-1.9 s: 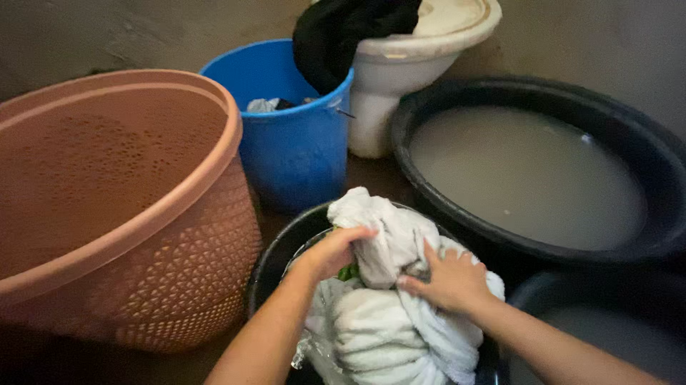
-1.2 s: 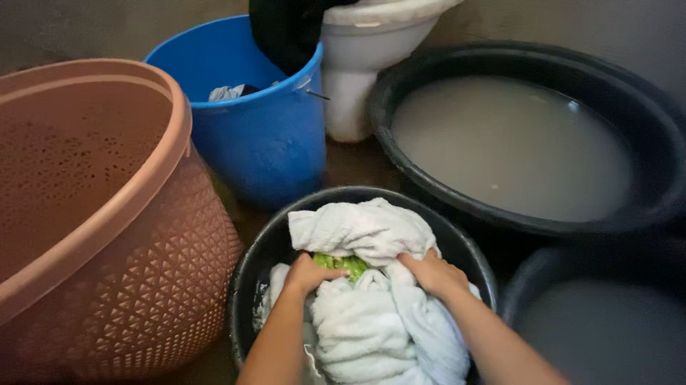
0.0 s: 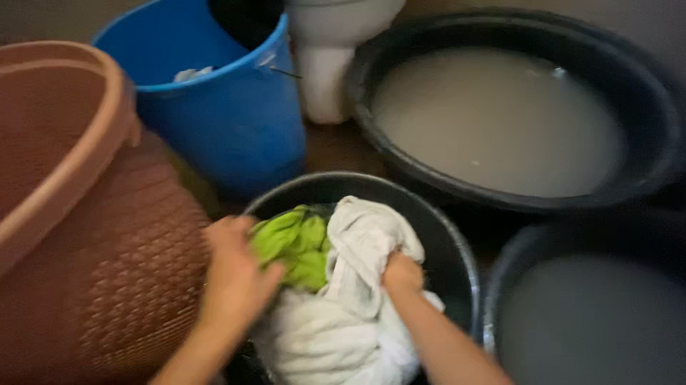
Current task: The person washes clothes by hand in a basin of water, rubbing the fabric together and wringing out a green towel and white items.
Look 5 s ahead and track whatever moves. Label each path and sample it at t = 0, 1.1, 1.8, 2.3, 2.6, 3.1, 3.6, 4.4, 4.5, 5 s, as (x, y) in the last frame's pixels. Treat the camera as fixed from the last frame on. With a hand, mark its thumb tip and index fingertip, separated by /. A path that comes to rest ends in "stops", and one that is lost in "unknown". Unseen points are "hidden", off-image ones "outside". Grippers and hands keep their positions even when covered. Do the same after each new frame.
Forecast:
green avocado-print towel: (294, 246) (274, 240) (270, 238) (270, 238) (271, 220) (283, 241) (275, 324) (281, 316) (277, 327) (248, 331)
large white towel: (338, 337) (348, 312) (348, 318) (355, 287) (377, 269) (385, 274) (379, 303) (387, 294) stops
small white towel: (367, 244) (364, 213) (328, 206) stops
left hand: (285, 264)/(256, 217) (367, 304)/(323, 247) outside/(372, 320) (385, 297)/(378, 262) (345, 263)/(354, 227) (280, 285)/(291, 250) (295, 354)/(293, 335) (285, 275)/(270, 278) (283, 280)/(275, 272) (307, 224)/(293, 210)
right hand: (394, 257)/(395, 258) (345, 222)/(347, 207) (354, 266)/(381, 257) (362, 243)/(375, 228) (342, 303)/(341, 269) (319, 316)/(319, 312) (335, 310)/(329, 309) (310, 299)/(323, 268) (301, 319)/(318, 263) (295, 296)/(315, 218)

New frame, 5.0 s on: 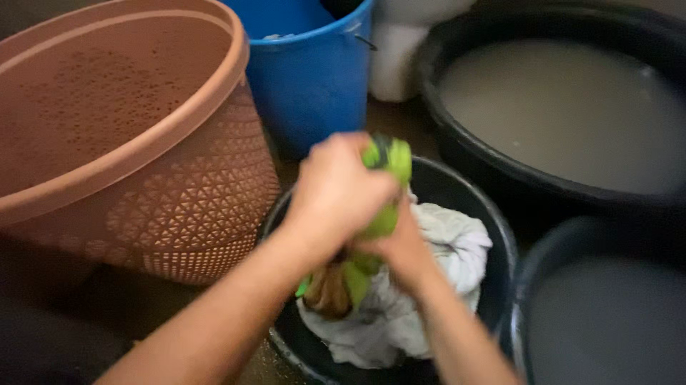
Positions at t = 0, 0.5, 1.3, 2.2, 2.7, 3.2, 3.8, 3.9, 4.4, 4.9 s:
green avocado-print towel: (370, 219) (420, 232) (402, 234) (365, 278) (362, 252) (367, 201) (360, 222) (349, 220) (349, 239) (353, 218)
large white towel: (423, 278) (423, 278) (423, 278) (423, 278) (423, 278) (423, 278) (423, 278) (423, 278) (415, 290) (416, 284)
small white towel: (411, 163) (411, 163) (355, 209) (307, 278) (308, 266) stops
left hand: (385, 179)/(371, 168) (413, 161)/(407, 174) (354, 225)/(332, 226) (326, 230)/(315, 220) (398, 329)/(379, 262) (376, 243)/(378, 225) (322, 214)/(330, 199) (314, 199)/(322, 190) (343, 161)/(328, 151) (409, 300)/(408, 261)
right hand: (353, 247)/(379, 186) (468, 193)/(450, 190) (446, 220)/(454, 231) (399, 268)/(407, 264) (394, 228)/(407, 231) (392, 191)/(400, 183) (390, 205)/(374, 206) (411, 194)/(378, 201) (381, 256)/(420, 213) (407, 213)/(415, 226)

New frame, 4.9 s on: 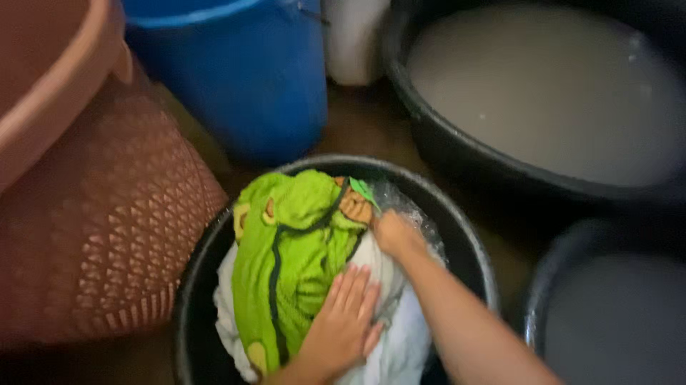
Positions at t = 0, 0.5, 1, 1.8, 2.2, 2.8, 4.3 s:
green avocado-print towel: (289, 257) (289, 257) (289, 257) (289, 257) (298, 262) (356, 252) (407, 252)
large white towel: (386, 310) (386, 306) (377, 303) (383, 295) (380, 306) (387, 279) (387, 279)
small white towel: (228, 310) (228, 310) (228, 310) (228, 310) (228, 310) (228, 310) (256, 270)
left hand: (379, 329)/(374, 282) (380, 270)/(371, 265) outside/(393, 358) (397, 363)/(393, 325) (295, 214)/(260, 185) (318, 152)/(358, 169) (290, 318)/(262, 265)
right hand: (374, 213)/(384, 225) (382, 281)/(412, 249) (385, 252)/(399, 249) (345, 263)/(365, 240) (365, 245)/(381, 234) (346, 243)/(372, 216) (300, 258)/(299, 247)

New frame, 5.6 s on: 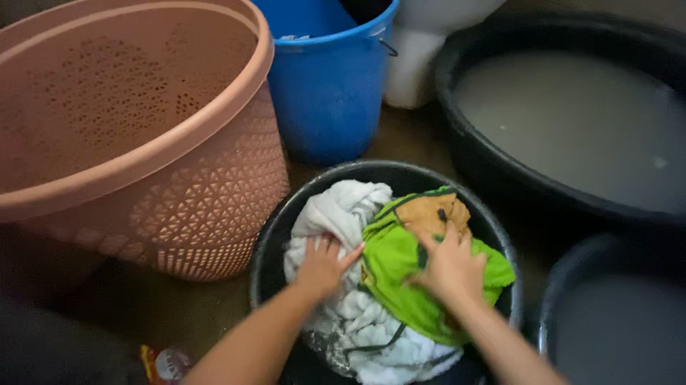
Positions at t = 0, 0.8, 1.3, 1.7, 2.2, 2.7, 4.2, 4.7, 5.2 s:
green avocado-print towel: (429, 262) (331, 284) (340, 296) (321, 289) (318, 290) (326, 303) (331, 288) (335, 275) (375, 202)
small white towel: (334, 222) (342, 196) stops
left hand: (342, 278)/(364, 240) (291, 254)/(303, 246) (350, 292)/(361, 248) (327, 357)/(356, 279) (354, 320)/(367, 269) (325, 303)/(346, 267) (319, 276)/(316, 242) (313, 312)/(295, 231) (329, 223)/(317, 195)
right hand: (408, 291)/(411, 225) (371, 247)/(344, 251) (337, 344)/(341, 298) (326, 345)/(320, 313) (367, 291)/(372, 264) (336, 304)/(342, 239) (330, 292)/(336, 252) (336, 260)/(340, 244) (408, 192)/(400, 157)

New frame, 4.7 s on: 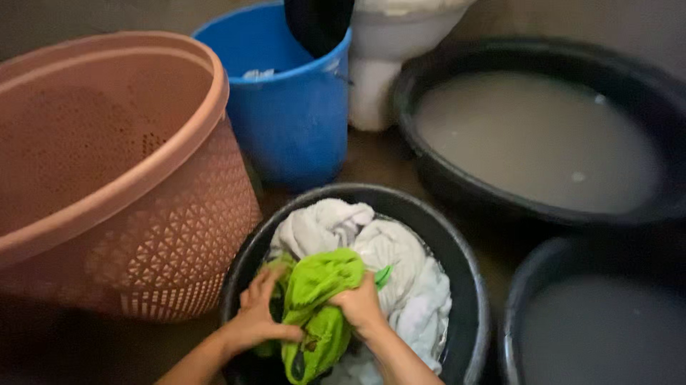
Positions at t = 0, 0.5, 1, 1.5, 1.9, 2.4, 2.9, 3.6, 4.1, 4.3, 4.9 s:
green avocado-print towel: (317, 305) (350, 230) (353, 272) (365, 259) (359, 285) (350, 312) (343, 333) (341, 320) (329, 322) (337, 323) (342, 316)
large white towel: (407, 283) (407, 283) (407, 283) (407, 283) (407, 283) (407, 283) (407, 283) (407, 283) (407, 283) (407, 283) (413, 342)
small white towel: (319, 227) (319, 227) (319, 227) (319, 227) (319, 227) (319, 227) (341, 243) (323, 240) (332, 242) (341, 241) (320, 240)
left hand: (297, 345)/(276, 261) (308, 252)/(295, 224) (322, 224)/(312, 178) (359, 290)/(324, 247) (323, 235)/(319, 236) (315, 266)/(318, 283) (324, 242)/(316, 231) (353, 276)/(336, 229) (337, 248)/(324, 249) (344, 259)/(333, 267) (333, 281)/(347, 249)
right hand: (315, 290)/(319, 273) (375, 222)/(367, 187) (358, 268)/(362, 199) (345, 257)/(344, 229) (336, 256)/(339, 261) (333, 298)/(335, 292) (327, 315)/(326, 296) (351, 246)/(368, 242) (343, 281)/(364, 246) (357, 267)/(381, 238) (392, 267)/(401, 235)

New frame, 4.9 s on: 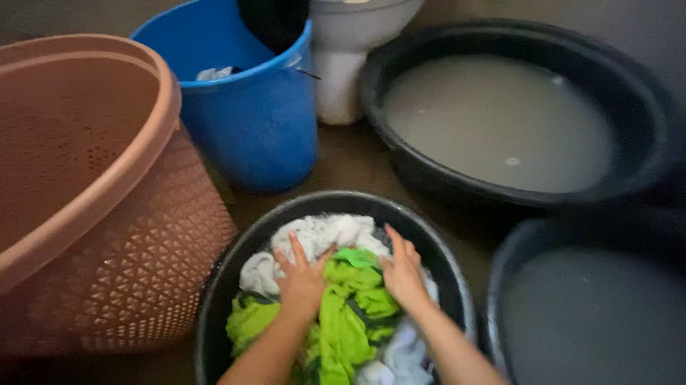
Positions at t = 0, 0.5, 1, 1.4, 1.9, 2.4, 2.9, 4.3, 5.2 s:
green avocado-print towel: (334, 315) (338, 322) (340, 310) (332, 308) (293, 319) (312, 316) (324, 317) (332, 342) (334, 337)
large white towel: (407, 337) (405, 338) (405, 323) (405, 328) (386, 299) (380, 266) (369, 236) (363, 240) (363, 240)
small white towel: (305, 242) (314, 240) (312, 239) (265, 276) stops
left hand: (323, 282)/(335, 248) (351, 268)/(343, 243) (394, 256)/(379, 235) (389, 320)/(382, 253) (374, 331)/(318, 264) (324, 238)/(269, 223) (314, 275)/(288, 235) (334, 380)/(335, 283) outside/(297, 303)
right hand: (381, 261)/(388, 229) (403, 273)/(397, 249) (394, 282)/(398, 244) (402, 273)/(400, 254) (357, 288)/(354, 262) (313, 228)/(285, 205) (392, 326)/(403, 263) (397, 384)/(338, 304) outside/(337, 323)

